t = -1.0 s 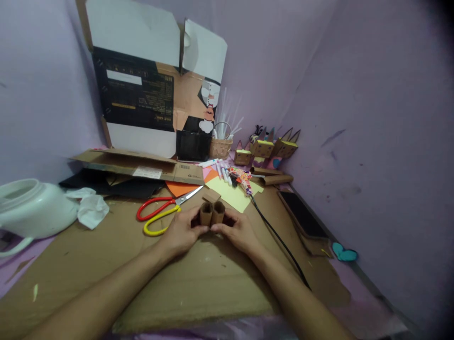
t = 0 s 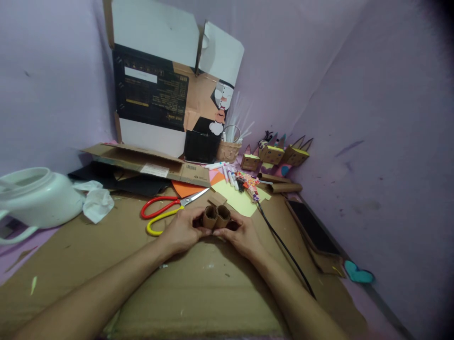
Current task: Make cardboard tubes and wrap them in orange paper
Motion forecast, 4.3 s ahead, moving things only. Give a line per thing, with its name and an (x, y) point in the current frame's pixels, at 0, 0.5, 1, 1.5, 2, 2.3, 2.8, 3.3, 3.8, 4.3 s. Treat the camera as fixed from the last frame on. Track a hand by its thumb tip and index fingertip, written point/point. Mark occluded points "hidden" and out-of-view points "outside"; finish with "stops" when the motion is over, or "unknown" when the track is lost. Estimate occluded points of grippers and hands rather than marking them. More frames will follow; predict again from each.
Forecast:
short cardboard tube: (210, 217) (224, 229) (250, 215) (241, 222) (235, 225) (232, 229) (220, 224) (206, 207) (206, 206) (215, 213)
short cardboard tube: (223, 217) (231, 218) (259, 206) (251, 209) (242, 212) (238, 215) (231, 216) (222, 226) (224, 226) (234, 215)
small cardboard tube: (216, 199) (216, 199) (212, 203) (207, 207) (101, 157) (95, 166) (86, 181) stops
left hand: (210, 231)/(214, 224) (216, 243)/(223, 229) (212, 209)/(227, 205) (202, 210)/(211, 203) (103, 165)/(103, 148) (102, 170)/(96, 150) (224, 236)/(233, 215) (199, 213)/(200, 199) (195, 218)/(200, 203) (204, 221)/(212, 213)
right hand: (211, 232)/(213, 216) (207, 239)/(219, 208) (254, 196)/(250, 200) (240, 205)/(241, 201) (227, 210)/(234, 204) (222, 221)/(227, 208) (216, 226)/(222, 207) (227, 208)/(226, 205) (214, 237)/(222, 207) (235, 217)/(235, 204)

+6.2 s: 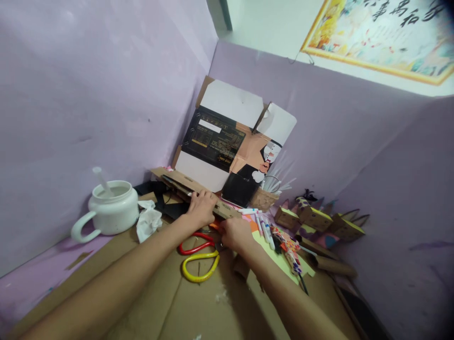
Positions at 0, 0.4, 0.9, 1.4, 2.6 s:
left hand: (215, 209)/(215, 200) (215, 210)/(214, 202) (217, 207)/(217, 198) (218, 220)/(217, 215) (221, 217)/(221, 210)
right hand: (224, 232)/(222, 233) (225, 226)/(222, 229) (224, 226)/(225, 228) (224, 228)/(226, 226) (231, 227)/(227, 224)

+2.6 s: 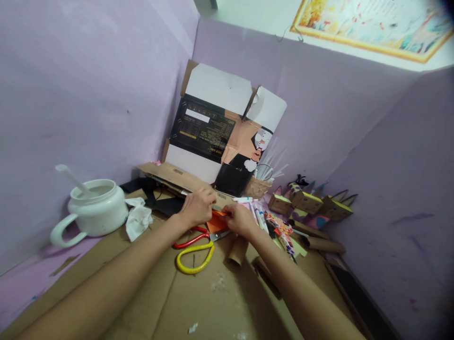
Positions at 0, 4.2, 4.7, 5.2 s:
long cardboard tube: (325, 245) (319, 243) (321, 245) (349, 238)
orange paper sheet: (219, 222) (206, 199) hidden hidden
flattened brown cardboard box: (184, 183) (162, 170) stops
right hand: (225, 218)/(221, 216) (339, 240)/(321, 234) (339, 248)/(321, 236) (363, 249)/(351, 231)

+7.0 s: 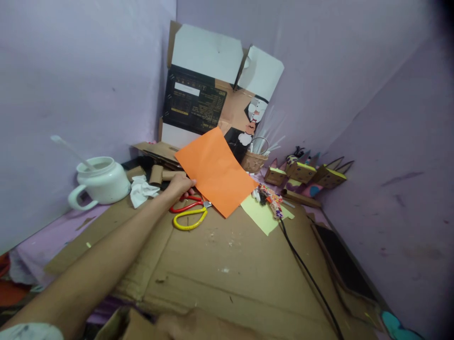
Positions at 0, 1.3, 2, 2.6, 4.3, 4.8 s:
long cardboard tube: hidden (324, 254) (254, 257) (246, 264) (249, 263) (257, 287)
orange paper sheet: (216, 172) hidden (226, 238) (243, 238) (250, 241) (263, 239)
right hand: outside/(166, 292) (312, 246)/(308, 241) (250, 277)/(251, 248) (248, 295)/(253, 258) (293, 339)/(273, 322) (296, 336)/(286, 331)

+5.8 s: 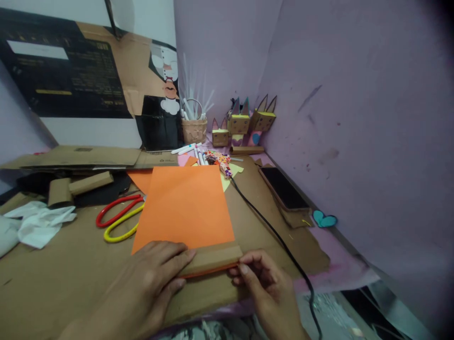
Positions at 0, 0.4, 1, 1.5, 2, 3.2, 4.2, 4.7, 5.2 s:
long cardboard tube: (207, 260) (208, 259) (213, 267) (204, 272) (198, 264) (190, 247) stops
orange paper sheet: (185, 215) (186, 215) (185, 217) (182, 233) (172, 227) (163, 211) (161, 213) (163, 211) (162, 210)
left hand: (180, 273)/(197, 255) (182, 274)/(196, 254) (178, 278)/(199, 262) (193, 181)/(194, 178) (185, 168)/(184, 168) (153, 271)/(166, 253) (147, 289)/(151, 274) (157, 272)/(156, 259) (163, 269)/(167, 272)
right hand: (239, 263)/(238, 267) (239, 261)/(241, 263) (228, 272)/(236, 266) (228, 272)/(237, 269) (221, 257)/(230, 256) (214, 241)/(222, 241) stops

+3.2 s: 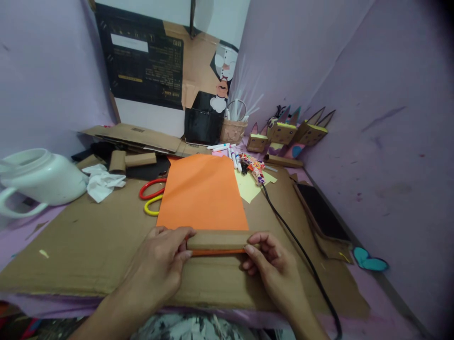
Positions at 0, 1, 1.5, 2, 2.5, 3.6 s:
left hand: (181, 249)/(194, 238) (177, 264)/(183, 252) (185, 252)/(184, 240) (189, 251)/(191, 255) (188, 254)/(188, 260) (181, 252)/(183, 263)
right hand: (244, 242)/(249, 244) (243, 241)/(250, 247) (244, 240)/(250, 247) (243, 240)/(250, 247) (243, 240)/(250, 246) (292, 200)/(288, 208)

